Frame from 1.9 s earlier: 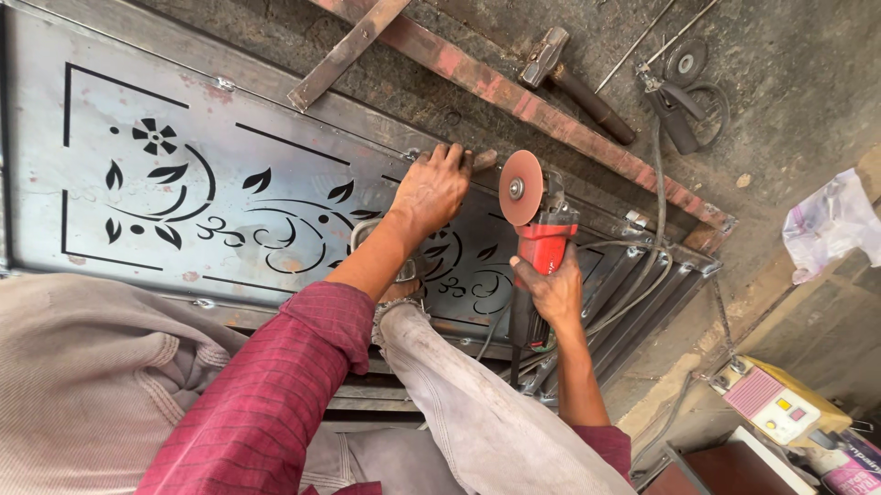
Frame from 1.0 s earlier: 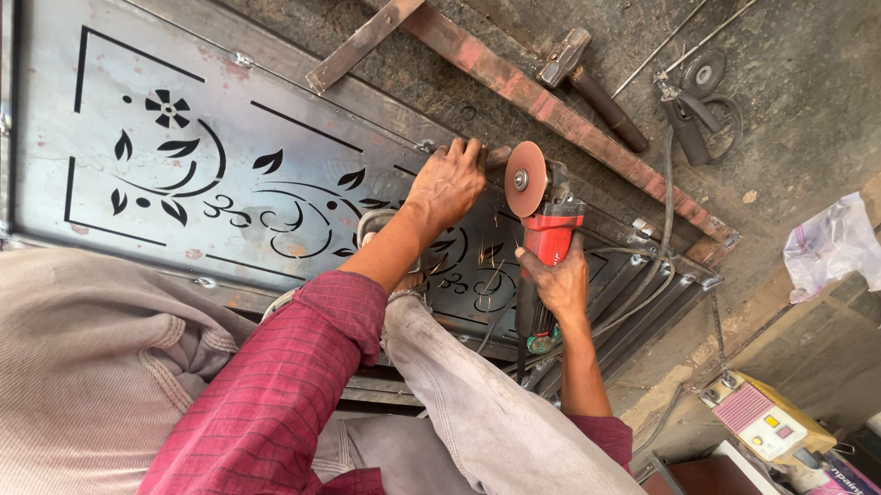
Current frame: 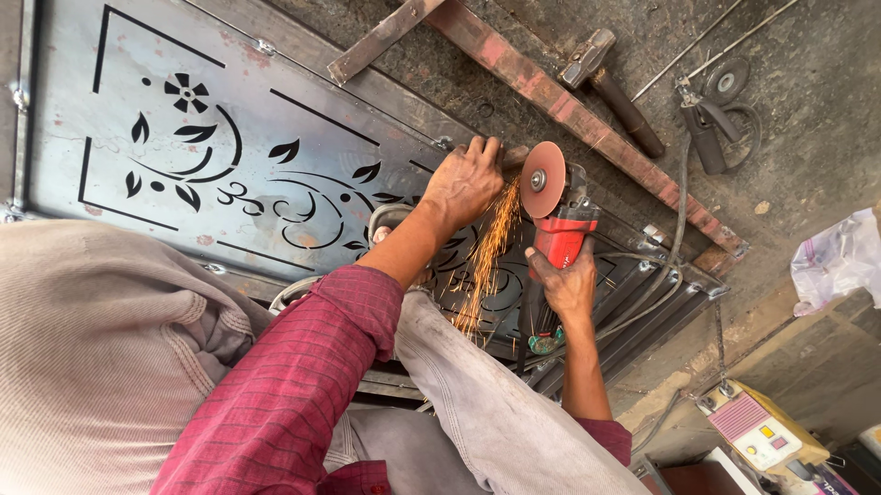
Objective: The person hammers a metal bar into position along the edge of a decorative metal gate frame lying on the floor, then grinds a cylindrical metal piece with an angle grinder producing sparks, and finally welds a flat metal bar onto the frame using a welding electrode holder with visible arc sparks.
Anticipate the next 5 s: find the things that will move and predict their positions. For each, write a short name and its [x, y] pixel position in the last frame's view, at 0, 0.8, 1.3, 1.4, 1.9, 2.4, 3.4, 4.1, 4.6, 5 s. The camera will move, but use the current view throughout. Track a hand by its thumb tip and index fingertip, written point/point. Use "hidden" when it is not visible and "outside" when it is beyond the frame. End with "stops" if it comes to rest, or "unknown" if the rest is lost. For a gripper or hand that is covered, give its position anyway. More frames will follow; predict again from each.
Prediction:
red angle grinder: [559, 243] [560, 237] [561, 239] [562, 239] [565, 226] [577, 265] [563, 273] [554, 272] [550, 278] [545, 261]
short metal cylinder: [504, 161] [507, 161] [508, 162] [508, 162] [507, 172] [496, 155] [493, 157] stops
left hand: [483, 184]/[478, 171] [487, 188]/[480, 181] [488, 188]/[483, 182] [492, 187]/[484, 180] [489, 200]/[485, 190] [479, 181]/[481, 163] [468, 165]/[488, 137] [459, 159]/[474, 143] [465, 166]/[474, 143] [460, 179]/[474, 150]
right hand: [530, 251]/[567, 233] [531, 243]/[570, 224] [530, 245]/[571, 220] [529, 243]/[573, 218] [536, 247]/[568, 225] [552, 274]/[574, 261] [535, 281]/[568, 262] [529, 282]/[555, 266] [523, 286]/[552, 269] [518, 271]/[550, 256]

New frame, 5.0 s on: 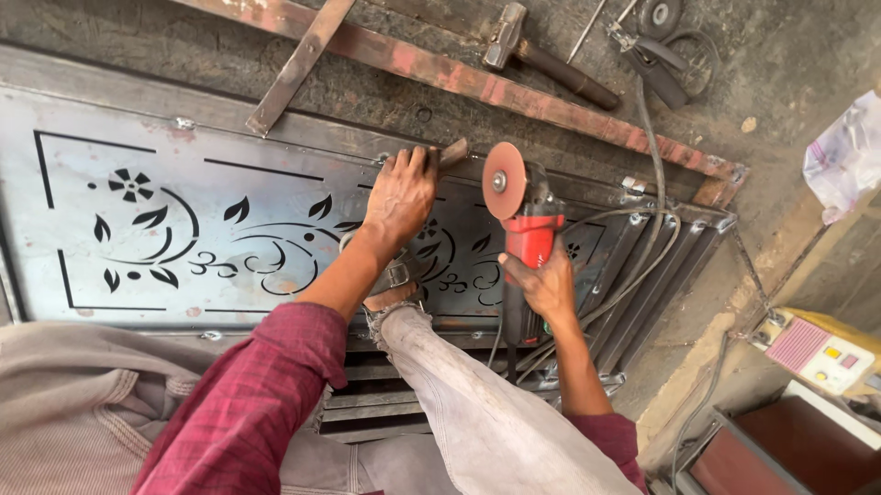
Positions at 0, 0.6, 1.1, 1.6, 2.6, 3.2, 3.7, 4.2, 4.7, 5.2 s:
red angle grinder: [530, 241] [522, 225] [526, 220] [531, 210] [535, 205] [537, 201] [542, 194] [541, 187] stops
short metal cylinder: [446, 157] [451, 157] [455, 155] [460, 155] [466, 153] [468, 151] [469, 148] stops
left hand: [424, 185]/[429, 152] [434, 190]/[431, 155] [443, 188]/[434, 179] [447, 185]/[440, 176] [454, 185]/[444, 179] [456, 182]/[448, 175] [461, 184]/[451, 180] [462, 181]/[453, 173] stops
right hand: [505, 257]/[535, 233] [498, 244]/[533, 219] [502, 238]/[536, 212] [503, 228]/[536, 202] [509, 226]/[539, 200] [511, 223]/[541, 197] [518, 217]/[548, 192] [517, 212]/[547, 180] stops

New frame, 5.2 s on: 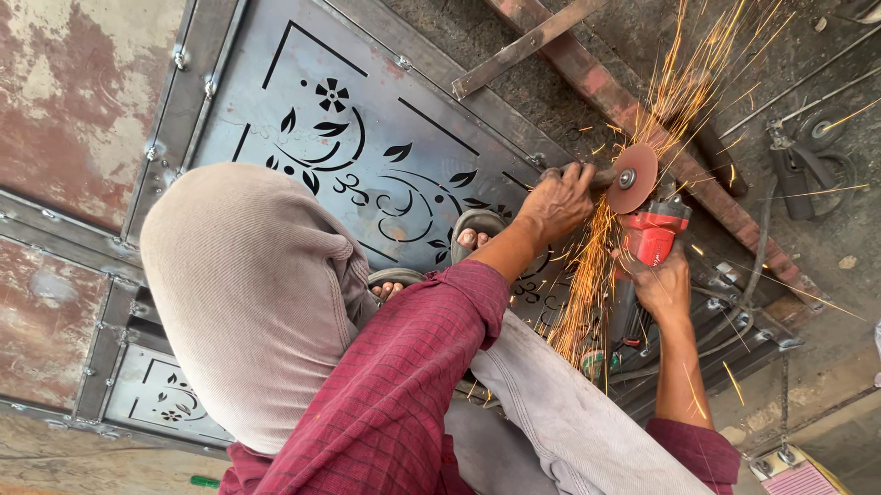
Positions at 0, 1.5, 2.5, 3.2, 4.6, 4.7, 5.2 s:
red angle grinder: [648, 239] [650, 241] [632, 248] [652, 276] [630, 299] [631, 302] [627, 319]
short metal cylinder: [596, 180] [598, 179] [576, 180] [560, 165] [555, 170] [551, 173] [552, 180]
left hand: [576, 206]/[568, 196] [574, 206]/[566, 199] [551, 205]/[551, 195] [576, 163]/[544, 170] [552, 175]/[549, 156] [551, 188]/[548, 157] [556, 187]/[545, 160]
right hand: [618, 254]/[647, 241] [624, 258]/[650, 245] [604, 265]/[640, 257] [625, 283]/[648, 278] [606, 303]/[627, 299] [606, 305]/[629, 299] [606, 318]/[628, 309]

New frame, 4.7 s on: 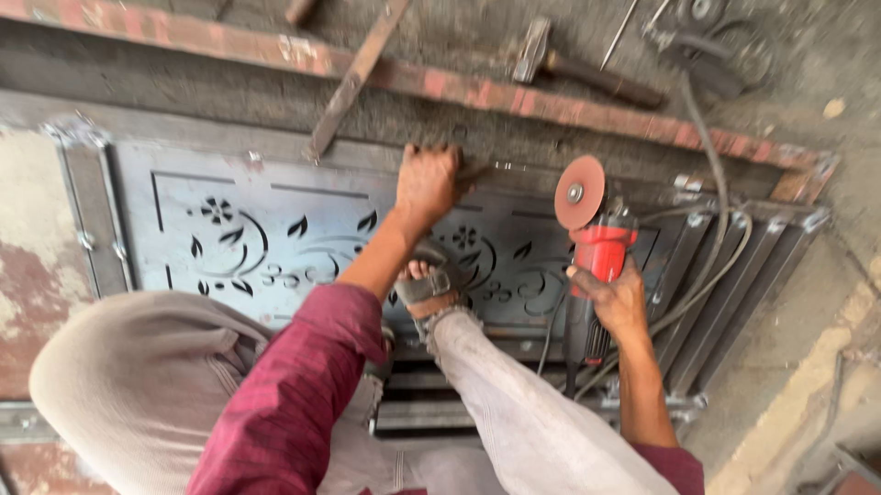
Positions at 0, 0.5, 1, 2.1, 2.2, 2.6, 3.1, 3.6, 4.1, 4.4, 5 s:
red angle grinder: [599, 254] [601, 273] [602, 275] [599, 262] [599, 260] [594, 257] [577, 249] [573, 238] stops
short metal cylinder: [467, 173] [471, 178] [469, 175] [475, 167] [476, 168] [479, 167] [487, 174] [492, 174] stops
left hand: [473, 186]/[457, 160] [476, 183]/[457, 164] [472, 173]/[457, 163] [467, 182]/[467, 174] [464, 185]/[468, 174] [459, 187]/[470, 155] [475, 196]/[474, 177] [483, 198]/[481, 185] [489, 203]/[481, 187] [489, 199]/[484, 181] [488, 197]/[484, 175]
right hand: [574, 269]/[599, 252] [578, 282]/[601, 263] [578, 286]/[601, 266] [575, 275]/[596, 254] [573, 275]/[594, 252] [570, 273]/[595, 252] [551, 268]/[581, 235] [547, 259]/[580, 228] stops

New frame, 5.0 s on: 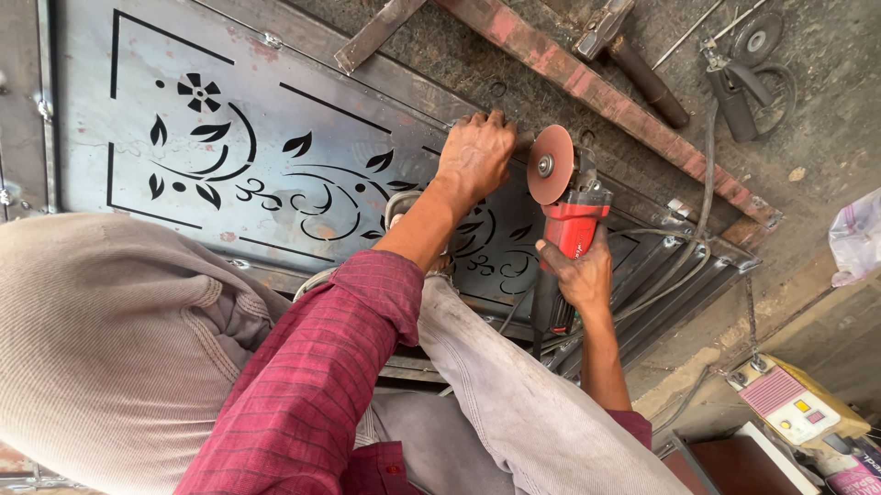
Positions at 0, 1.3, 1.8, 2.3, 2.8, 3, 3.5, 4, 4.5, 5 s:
red angle grinder: [570, 231] [572, 220] [572, 219] [571, 215] [572, 211] [572, 216] [569, 218] [569, 214] [592, 231] [568, 222]
left hand: [498, 163]/[501, 138] [506, 157]/[505, 136] [511, 168]/[512, 135] [510, 170]/[509, 143] [512, 164]/[512, 146] [514, 156]/[513, 145] [514, 158]/[513, 144] [516, 152]/[513, 143] [503, 151]/[513, 133] [495, 157]/[498, 140]
right hand: [541, 244]/[577, 218] [542, 231]/[582, 207] [542, 232]/[586, 207] [544, 228]/[581, 206] [543, 224]/[584, 205] [544, 229]/[584, 211] [544, 232]/[582, 214] [544, 226]/[585, 207] [561, 241]/[594, 223] [533, 239]/[584, 222]

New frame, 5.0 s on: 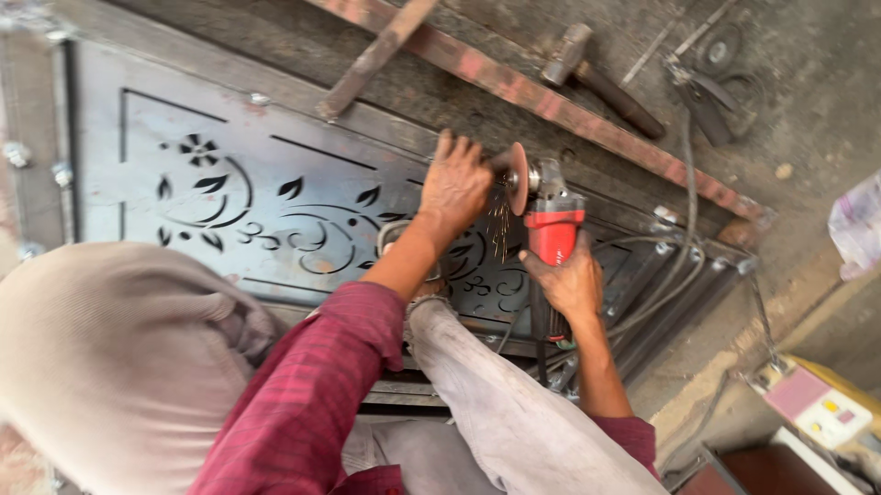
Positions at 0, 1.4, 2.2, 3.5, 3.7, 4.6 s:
red angle grinder: [552, 238] [654, 330] [610, 319] [592, 306] stops
short metal cylinder: [493, 164] [456, 147] [456, 147] [573, 41] [621, 2] outside
left hand: [481, 182]/[482, 166] [572, 359]/[604, 341] [532, 345]/[527, 337] [588, 39]/[553, 53] outside/[595, 4] outside
right hand: [524, 256]/[572, 236] [645, 309]/[622, 303] [579, 302]/[583, 310] [558, 257]/[574, 264] [556, 260]/[570, 267] [633, 269]/[664, 271]

